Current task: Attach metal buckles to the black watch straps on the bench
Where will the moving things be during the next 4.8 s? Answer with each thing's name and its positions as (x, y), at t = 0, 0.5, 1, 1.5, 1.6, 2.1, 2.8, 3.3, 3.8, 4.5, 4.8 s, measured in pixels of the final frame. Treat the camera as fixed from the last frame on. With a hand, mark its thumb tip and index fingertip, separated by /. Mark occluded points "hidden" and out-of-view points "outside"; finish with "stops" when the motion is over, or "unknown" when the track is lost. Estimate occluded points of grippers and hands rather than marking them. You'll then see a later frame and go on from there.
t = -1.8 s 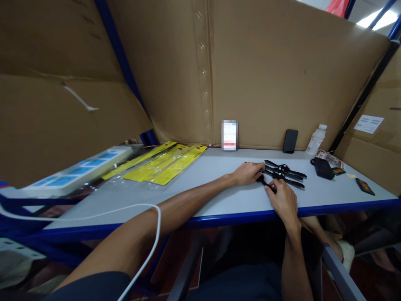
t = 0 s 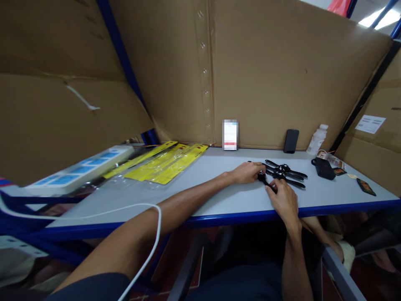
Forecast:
black watch strap: (262, 177) (263, 180) (260, 177) (262, 179) (262, 177) (259, 176) (255, 174) (256, 174) (257, 163) (251, 165) (258, 175)
black watch strap: (279, 176) (279, 176) (279, 176) (279, 176) (279, 176) (279, 176) (279, 177) (277, 177) (276, 180) (267, 181) (271, 181)
small metal buckle: hidden hidden hidden hidden hidden (247, 159) (241, 167) stops
small black clasp piece: hidden hidden hidden hidden hidden (244, 183) (242, 187) (238, 180) (235, 173) stops
left hand: (256, 174)/(264, 175) (264, 171)/(261, 171) (252, 167)/(252, 166) (263, 176)/(265, 173) (260, 175)/(266, 174) (245, 158)/(252, 158) (264, 175)/(268, 173) (261, 167)/(263, 162) (272, 179)/(274, 175) (268, 173)/(264, 176) (267, 171)/(270, 174)
right hand: (269, 186)/(270, 187) (268, 187)/(269, 187) (268, 188)/(269, 186) (267, 188)/(269, 186) (268, 188)/(268, 187) (268, 187)/(270, 186) (289, 184)/(288, 178) (288, 185)/(284, 181) (284, 186)/(280, 184) (272, 184)/(269, 183) (262, 189)/(260, 187)

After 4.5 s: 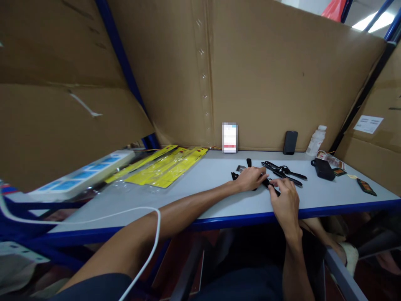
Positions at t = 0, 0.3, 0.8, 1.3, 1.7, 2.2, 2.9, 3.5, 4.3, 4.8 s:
black watch strap: (251, 166) (257, 177) (262, 176) (313, 180) (303, 177) (296, 177) stops
black watch strap: (266, 182) (270, 183) (272, 181) (275, 184) (274, 184) (269, 185) (268, 186) stops
left hand: (268, 175)/(263, 178) (266, 173)/(269, 175) (259, 159)/(262, 161) (269, 186)/(276, 180) (270, 187)/(275, 181) (270, 182)/(268, 179) (268, 180)/(266, 178) (267, 181)/(268, 181) (266, 181)/(262, 183) (267, 179)/(263, 179)
right hand: (272, 185)/(268, 184) (261, 191)/(259, 189) (265, 184)/(267, 184) (317, 188)/(318, 189) (312, 185)/(311, 181) (276, 188)/(274, 191) (269, 188)/(271, 191) stops

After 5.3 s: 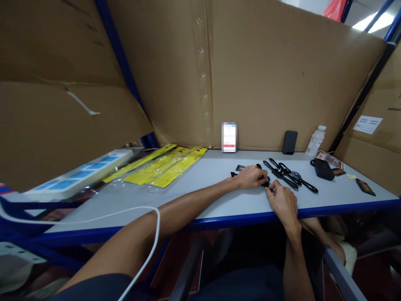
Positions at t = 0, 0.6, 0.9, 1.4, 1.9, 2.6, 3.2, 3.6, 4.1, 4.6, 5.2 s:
left hand: (266, 180)/(264, 182) (268, 179)/(267, 178) (267, 176)/(266, 179) (267, 178)/(263, 181) (267, 178)/(262, 182) (264, 175)/(267, 175) (262, 174)/(268, 171) (266, 175)/(270, 173) (265, 181)/(270, 179) (261, 182)/(268, 180) (263, 174)/(267, 172)

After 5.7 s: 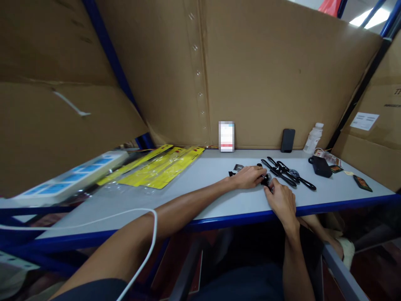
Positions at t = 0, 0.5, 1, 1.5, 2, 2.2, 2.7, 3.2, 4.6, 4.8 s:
black watch strap: (266, 181) (267, 180) (267, 181) (268, 181) (267, 181) (265, 180) (267, 183) (268, 183) (315, 164) (317, 169)
left hand: (263, 179)/(263, 179) (261, 178)/(267, 177) (261, 178)/(266, 180) (264, 181)/(265, 181) (264, 175)/(261, 179) (256, 173)/(258, 171) (267, 179)/(269, 176) (266, 180)/(270, 180) (268, 182)/(270, 173) (262, 176)/(262, 169)
right hand: (267, 187)/(269, 188) (266, 188)/(269, 188) (267, 188)/(269, 187) (267, 188)/(269, 187) (268, 188)/(270, 187) (268, 188)/(270, 187) (268, 187)/(269, 187) (268, 188)/(269, 187) (319, 180)/(317, 180) (326, 182)/(325, 182)

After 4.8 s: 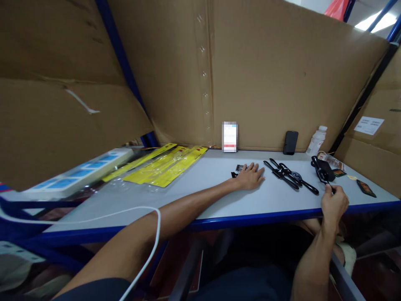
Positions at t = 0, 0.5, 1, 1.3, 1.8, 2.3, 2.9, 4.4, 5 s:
black watch strap: (320, 172) (299, 175) (298, 175) (296, 173) (289, 170) stops
black watch strap: (279, 174) (279, 174) (281, 177) (282, 182) (282, 181) (274, 185) stops
black watch strap: (284, 170) (284, 170) (287, 174) (287, 180) (284, 175) stops
left hand: (264, 178)/(264, 170) (264, 178)/(264, 169) (292, 173)/(292, 164) (288, 179)/(292, 172) (279, 177)/(279, 174) (270, 182)/(266, 182) unknown
right hand: (328, 186)/(327, 186) (309, 180)/(308, 177) (311, 190)/(305, 181) (305, 188)/(299, 179) (294, 185)/(291, 182) (277, 189)/(276, 187) (272, 190)/(273, 189) stops

